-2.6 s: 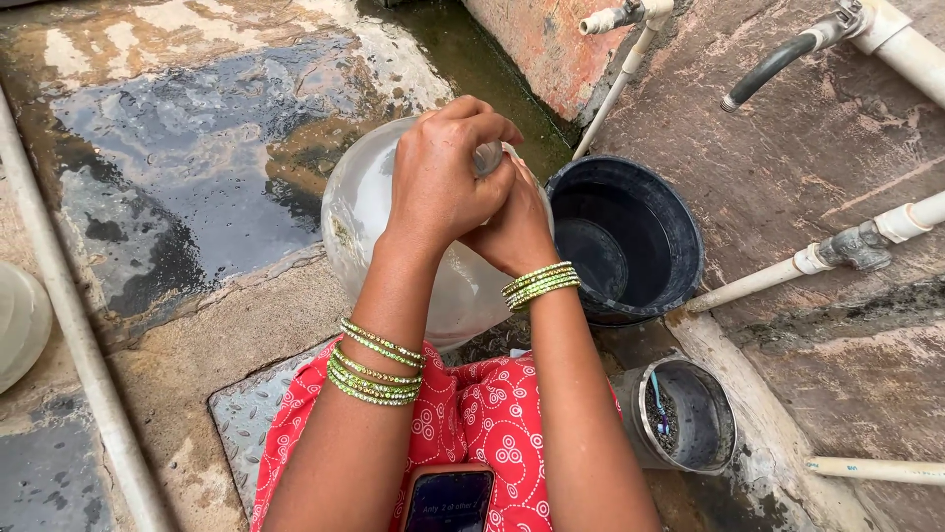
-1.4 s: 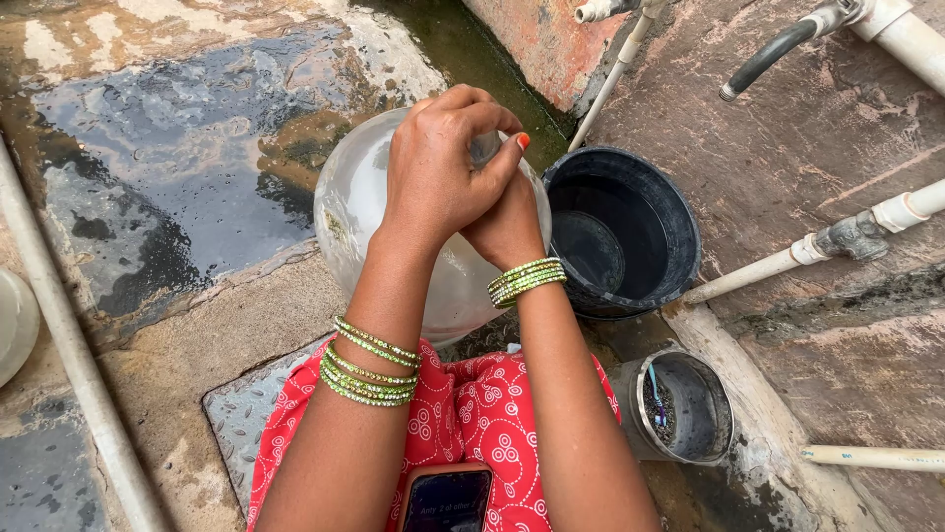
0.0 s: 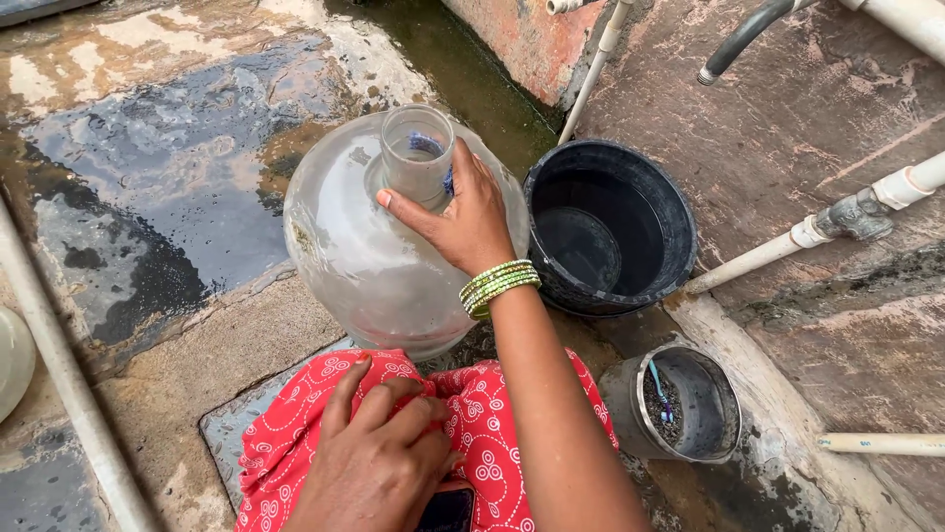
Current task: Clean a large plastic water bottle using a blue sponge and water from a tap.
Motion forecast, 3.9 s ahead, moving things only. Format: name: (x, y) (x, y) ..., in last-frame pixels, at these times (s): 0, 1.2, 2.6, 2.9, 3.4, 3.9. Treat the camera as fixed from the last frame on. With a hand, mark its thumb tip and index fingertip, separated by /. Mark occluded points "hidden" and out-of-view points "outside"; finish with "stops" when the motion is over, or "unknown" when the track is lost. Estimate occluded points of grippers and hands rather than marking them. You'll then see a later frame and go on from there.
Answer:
large clear plastic water bottle: (405, 236) (414, 245) (418, 196) (421, 188) (414, 191) (417, 222)
blue scrubbing sponge: (437, 160) hidden (344, 198) (366, 203) (399, 211) (336, 221)
left hand: (452, 473)/(438, 458) (486, 143)/(465, 90) (482, 88)/(465, 69) (470, 87)/(462, 45) (454, 78)/(446, 44) (460, 108)/(454, 70)
right hand: (383, 201)/(432, 142) (422, 197)/(443, 165) (347, 269)/(319, 209) (376, 256)/(340, 209) (385, 269)/(360, 234) (365, 278)/(321, 230)

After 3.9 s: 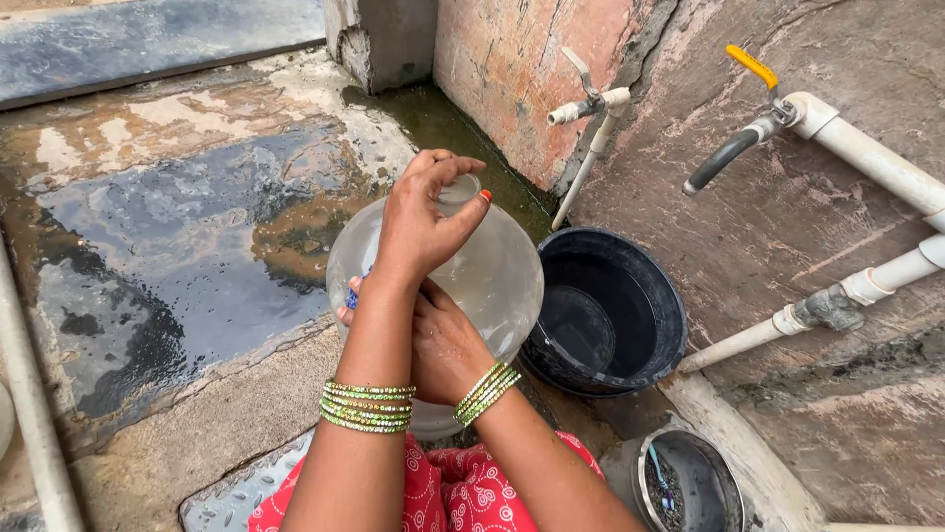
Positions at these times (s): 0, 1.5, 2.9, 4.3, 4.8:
large clear plastic water bottle: (434, 303) (428, 301) (423, 299) (414, 305) (411, 298)
blue scrubbing sponge: (356, 299) (491, 333) (524, 314) (495, 281) (480, 234)
left hand: (481, 201)/(477, 167) (469, 185)/(467, 173) (462, 186)/(464, 174) (461, 190)/(460, 181) (468, 192)/(465, 182)
right hand: (378, 355)/(341, 307) (470, 393)/(475, 321) (522, 310)/(522, 285) (496, 291)/(486, 279) (486, 251)/(477, 242)

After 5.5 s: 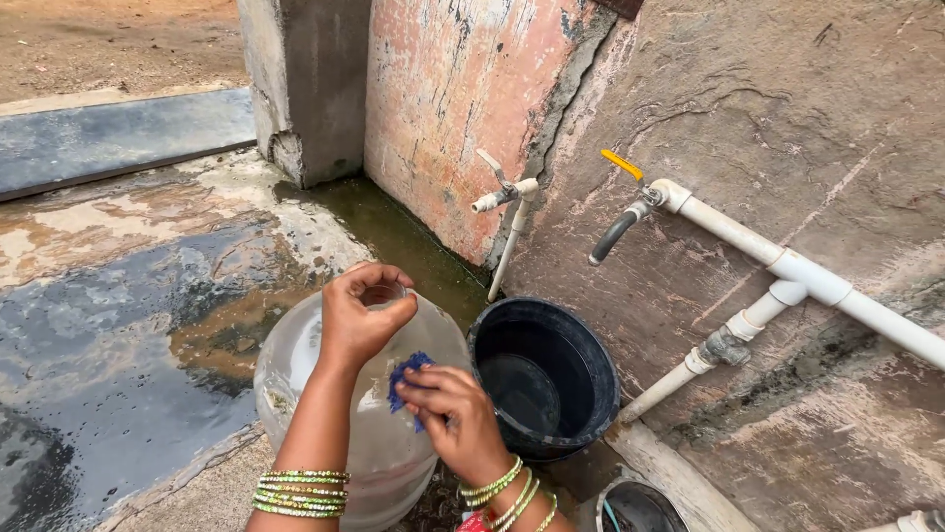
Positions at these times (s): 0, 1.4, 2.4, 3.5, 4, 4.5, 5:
large clear plastic water bottle: (363, 399) (377, 387) (384, 390) (378, 385) (372, 388) (371, 388) (379, 389)
blue scrubbing sponge: (409, 384) (444, 339) (465, 367) (411, 365) (441, 329) (445, 338) (449, 433)
left hand: (407, 297)/(405, 287) (434, 299)/(419, 287) (434, 310)/(426, 298) (423, 300)/(419, 289) stops
right hand: (416, 399)/(404, 382) (435, 360)/(435, 322) (486, 380)/(472, 340) (383, 425)/(418, 341) (405, 360)/(422, 296) (408, 362)/(424, 308) (448, 473)/(456, 399)

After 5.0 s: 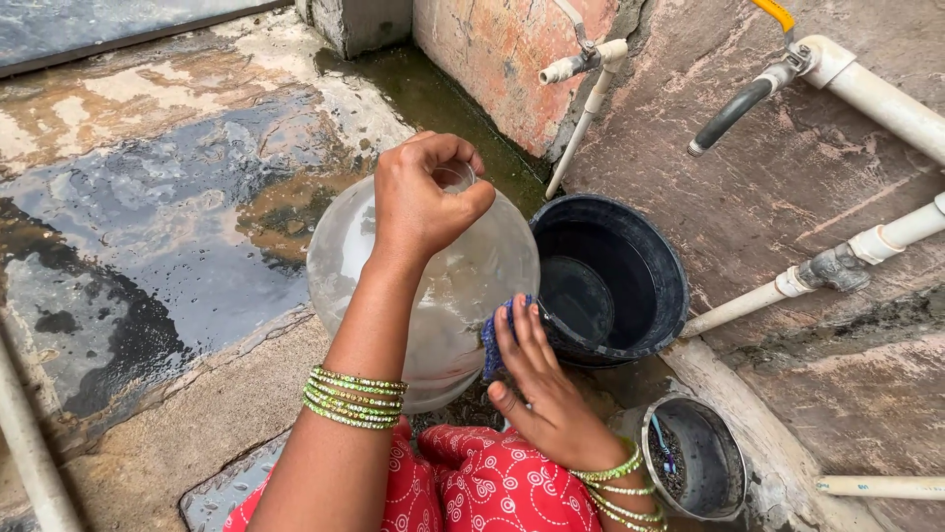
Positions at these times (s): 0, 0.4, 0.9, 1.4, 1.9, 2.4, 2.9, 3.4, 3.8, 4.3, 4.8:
blue scrubbing sponge: (499, 338) (517, 282) (429, 330) (498, 303) (497, 309) (535, 271) (504, 291) (504, 289) (430, 321) (519, 255) (512, 253)
left hand: (477, 184)/(473, 172) (480, 185)/(475, 172) (483, 191)/(478, 174) (485, 190)/(477, 175) (487, 192)/(479, 176) (489, 192)/(481, 176) (487, 191)/(479, 174) (485, 189)/(478, 173) (485, 191)/(479, 173) (488, 191)/(482, 173) (503, 165)/(470, 160)
right hand: (498, 380)/(508, 303) (497, 317)/(515, 253) (429, 393)/(414, 328) (493, 306)/(489, 275) (497, 335)/(472, 303) (529, 296)/(520, 268) (515, 315)/(499, 296) (515, 302)/(503, 284) (455, 346)/(419, 332) (536, 277)/(507, 246) (526, 280)/(508, 240)

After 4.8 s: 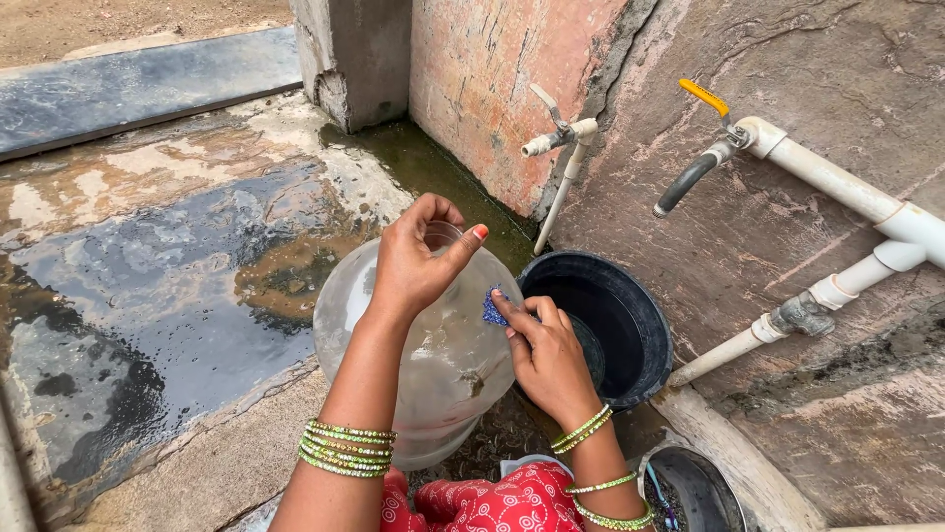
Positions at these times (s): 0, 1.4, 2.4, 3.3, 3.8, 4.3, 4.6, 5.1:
large clear plastic water bottle: (418, 343) (414, 311) (418, 342) (408, 321) (408, 319) (406, 318) (402, 331) (396, 340)
blue scrubbing sponge: (496, 309) (469, 211) (463, 260) (468, 261) (470, 257) (559, 270) (563, 274) (503, 287)
left hand: (484, 232)/(455, 228) (478, 237)/(433, 208) (473, 256)/(451, 199) (481, 260)/(462, 220) (480, 260)/(461, 221) (448, 250)/(418, 220) (394, 220)/(355, 210) (393, 229)/(355, 220)
right hand: (510, 334)/(491, 297) (473, 233)/(475, 188) (442, 267)/(457, 260) (455, 265)/(463, 263) (450, 270)/(463, 261) (578, 260)/(562, 268) (593, 265)/(571, 272) (517, 278)/(518, 276)

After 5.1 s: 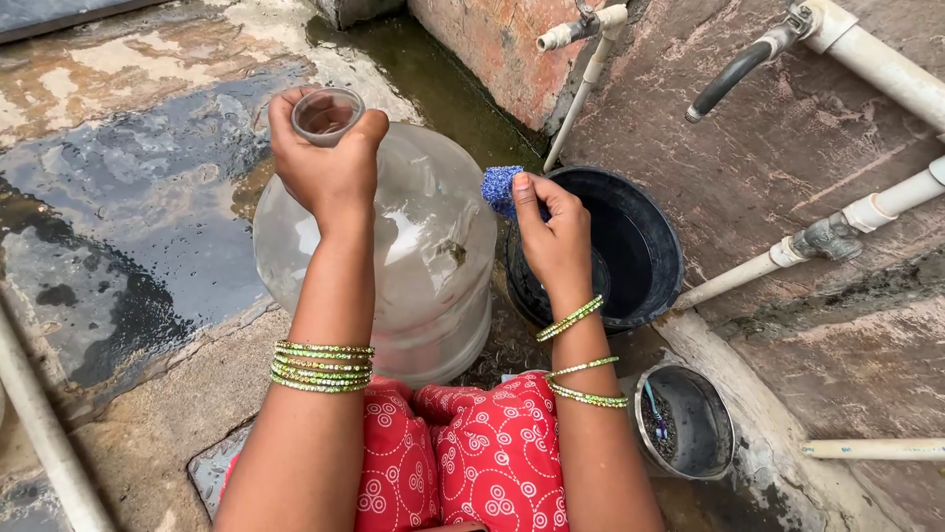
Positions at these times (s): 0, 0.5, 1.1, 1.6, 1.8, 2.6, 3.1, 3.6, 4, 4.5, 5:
blue scrubbing sponge: (502, 189) (460, 199) (458, 227) (486, 218) (481, 203) (484, 281) (488, 295) (498, 320) (479, 286) (466, 260) (457, 265)
left hand: (370, 114)/(323, 102) (348, 104)/(302, 101) (336, 99)/(287, 90) (325, 100)/(273, 90) (323, 100)/(271, 89) (325, 98)/(276, 86) (320, 91)/(269, 80) (307, 96)/(257, 87) (306, 95)/(258, 84) (303, 85)/(232, 73) (285, 86)/(218, 70)
right hand: (518, 177)/(520, 177) (459, 213)/(471, 203) (460, 238)/(460, 218) (476, 212)/(481, 201) (480, 209)/(475, 202) (512, 243)/(484, 248) (518, 255)/(478, 275) (511, 285)/(488, 298) (536, 260)/(483, 279) (548, 252)/(472, 259) (498, 260)/(468, 246)

